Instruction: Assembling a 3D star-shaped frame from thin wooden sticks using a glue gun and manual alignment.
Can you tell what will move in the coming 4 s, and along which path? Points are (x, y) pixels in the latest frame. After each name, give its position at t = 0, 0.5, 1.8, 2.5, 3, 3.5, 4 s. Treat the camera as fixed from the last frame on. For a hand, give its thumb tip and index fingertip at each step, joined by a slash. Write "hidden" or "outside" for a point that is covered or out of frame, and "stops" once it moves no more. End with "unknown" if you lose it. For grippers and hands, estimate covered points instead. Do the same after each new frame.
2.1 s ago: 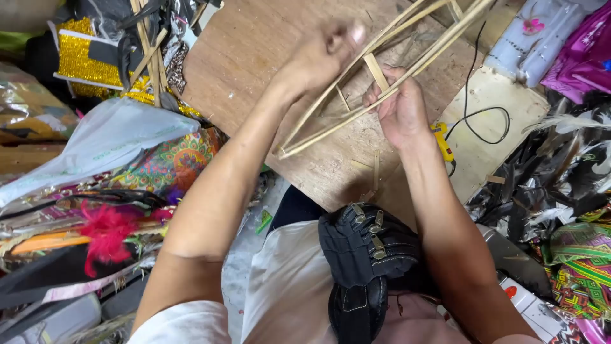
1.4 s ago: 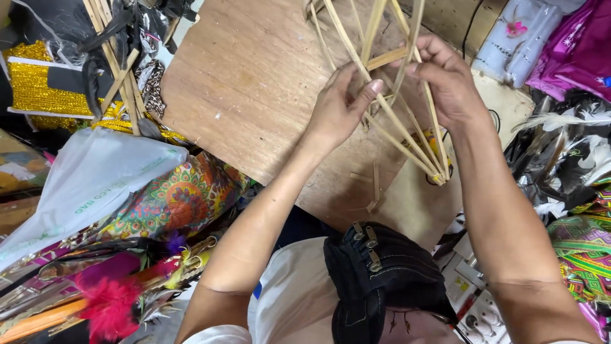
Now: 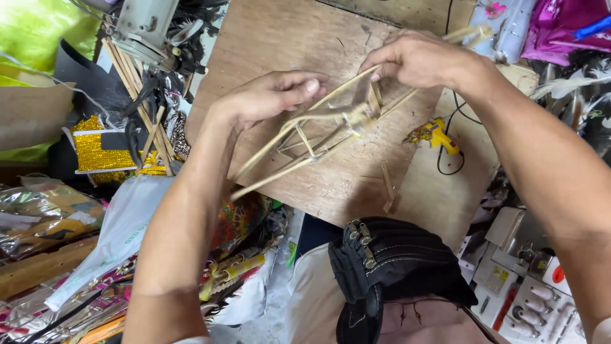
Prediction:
star-shaped bamboo stick frame: (348, 115) (354, 107) (364, 118) (355, 114) (348, 103) (354, 109) (341, 112)
short flat bamboo stick: (374, 96) hidden (364, 143) (364, 127) (347, 114) (344, 120) (342, 125)
left hand: (317, 89)/(329, 80) (350, 73)/(352, 81) (340, 124)/(372, 99) (333, 134)/(362, 91) (322, 128)/(345, 95) (326, 129)/(350, 94) (328, 125)/(346, 85)
right hand: (394, 67)/(359, 70) (377, 60)/(371, 59) (360, 136)/(354, 151) (365, 128)/(356, 122) (345, 114)/(345, 126) (348, 129)/(340, 139) (344, 146)/(331, 132)

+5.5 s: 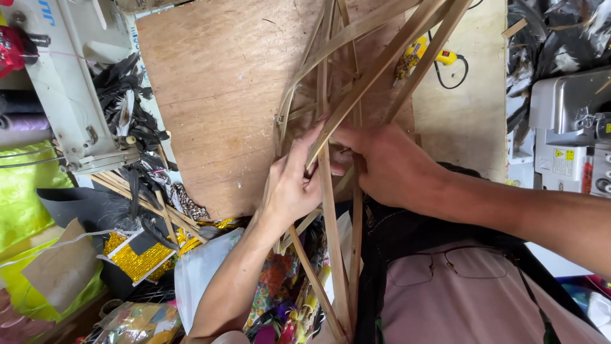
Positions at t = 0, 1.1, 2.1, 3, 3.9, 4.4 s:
star-shaped bamboo stick frame: (339, 124) (340, 112) (355, 127) (355, 138) (346, 128) (353, 128)
short flat bamboo stick: hidden (335, 138) hidden (362, 144) (349, 135) hidden
left hand: (325, 163)/(327, 124) (317, 147)/(319, 129) (322, 169)/(341, 143) (351, 170)/(348, 154) (339, 163)/(336, 151) (348, 165)/(341, 156)
right hand: (349, 150)/(333, 154) (369, 148)/(352, 147) (385, 147)/(368, 150) (376, 149)/(365, 155) (377, 154)/(367, 152) (371, 151)/(369, 150)

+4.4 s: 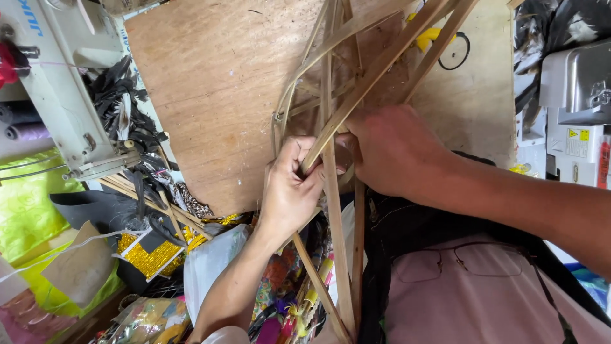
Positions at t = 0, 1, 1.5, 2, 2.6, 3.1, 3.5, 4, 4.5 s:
star-shaped bamboo stick frame: (336, 122) (339, 129) (338, 127) (337, 122) (331, 117) (332, 116) (326, 105) (335, 109) (305, 99)
left hand: (333, 162)/(325, 153) (336, 165)/(326, 146) (335, 164)/(328, 147) (328, 158)/(324, 145) (326, 159)/(314, 133) (302, 141)/(315, 128) (301, 113)/(315, 112) (314, 119)/(326, 126) (278, 98)/(299, 101)
right hand: (357, 145)/(356, 145) (353, 133)/(362, 150) (353, 150)/(355, 167) (351, 143)/(348, 157) (336, 140)/(348, 157) (343, 142)/(354, 156) (338, 139)/(341, 148) (355, 141)/(348, 146) (331, 124)/(322, 139)

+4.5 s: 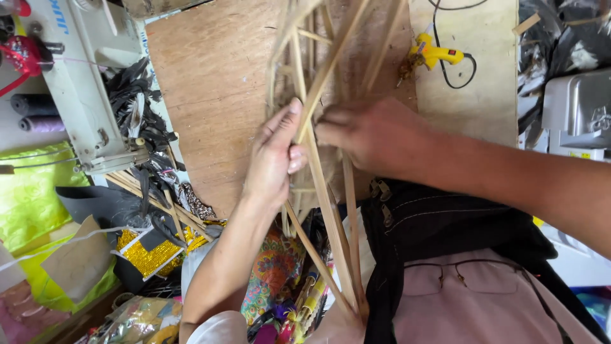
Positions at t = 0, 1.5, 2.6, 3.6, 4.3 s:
star-shaped bamboo stick frame: (320, 105) (309, 103) (300, 111) (294, 112) (309, 115)
short flat bamboo stick: hidden (305, 130) (311, 139) (306, 137) (327, 133)
left hand: (295, 103)/(313, 107) (307, 159)/(315, 133) (296, 126)/(304, 136) (291, 128)/(294, 136) (304, 131)/(295, 126)
right hand: (342, 131)/(333, 144) (324, 133)/(311, 129) (338, 164)/(331, 157) (332, 154)/(347, 155) (326, 139)/(327, 146)

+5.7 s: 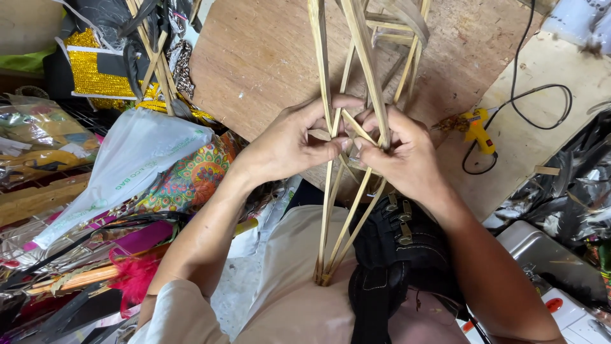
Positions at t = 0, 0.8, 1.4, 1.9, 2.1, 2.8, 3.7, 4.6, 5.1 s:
star-shaped bamboo stick frame: (363, 96) (356, 102) (353, 96) (349, 97) (351, 98) stops
short flat bamboo stick: (357, 127) (354, 140) (351, 140) (357, 146) (360, 146) (361, 144) (355, 142) hidden hidden
left hand: (344, 146)/(364, 105) (347, 144)/(349, 129) (333, 136)/(302, 82) (336, 146)/(341, 133) (337, 144)/(350, 133) (330, 134)/(347, 127) (326, 136)/(346, 126) (328, 135)/(347, 122) (334, 136)/(351, 119)
right hand: (360, 147)/(365, 138) (357, 161)/(356, 142) (353, 159)/(348, 136) (357, 159)/(357, 149) (351, 165)/(369, 153) (364, 160)/(383, 119) (356, 158)/(355, 144) (359, 150)/(365, 151) (361, 139)/(367, 143)

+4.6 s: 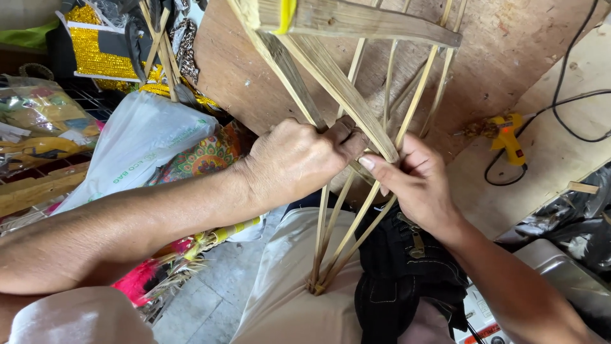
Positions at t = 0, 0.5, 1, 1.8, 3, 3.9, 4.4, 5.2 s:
star-shaped bamboo stick frame: (365, 105) (366, 105) (367, 101) (369, 107) (373, 105) (380, 102) (397, 99) (422, 52)
short flat bamboo stick: hidden hidden (362, 147) (368, 149) (368, 147) (377, 143) (398, 149) (410, 82)
left hand: (333, 146)/(354, 133) (339, 147)/(360, 128) (337, 143)/(353, 137) (367, 152)/(358, 142) (355, 159)/(370, 122) (368, 143)/(376, 137) (373, 145)/(380, 145) (293, 38)/(310, 58)
right hand: (366, 164)/(374, 166) (370, 152)/(377, 158) (364, 158)/(372, 157) (366, 147)/(380, 168) (377, 149)/(380, 158) (381, 148)/(381, 150) (399, 167)/(402, 149) (425, 96)/(421, 81)

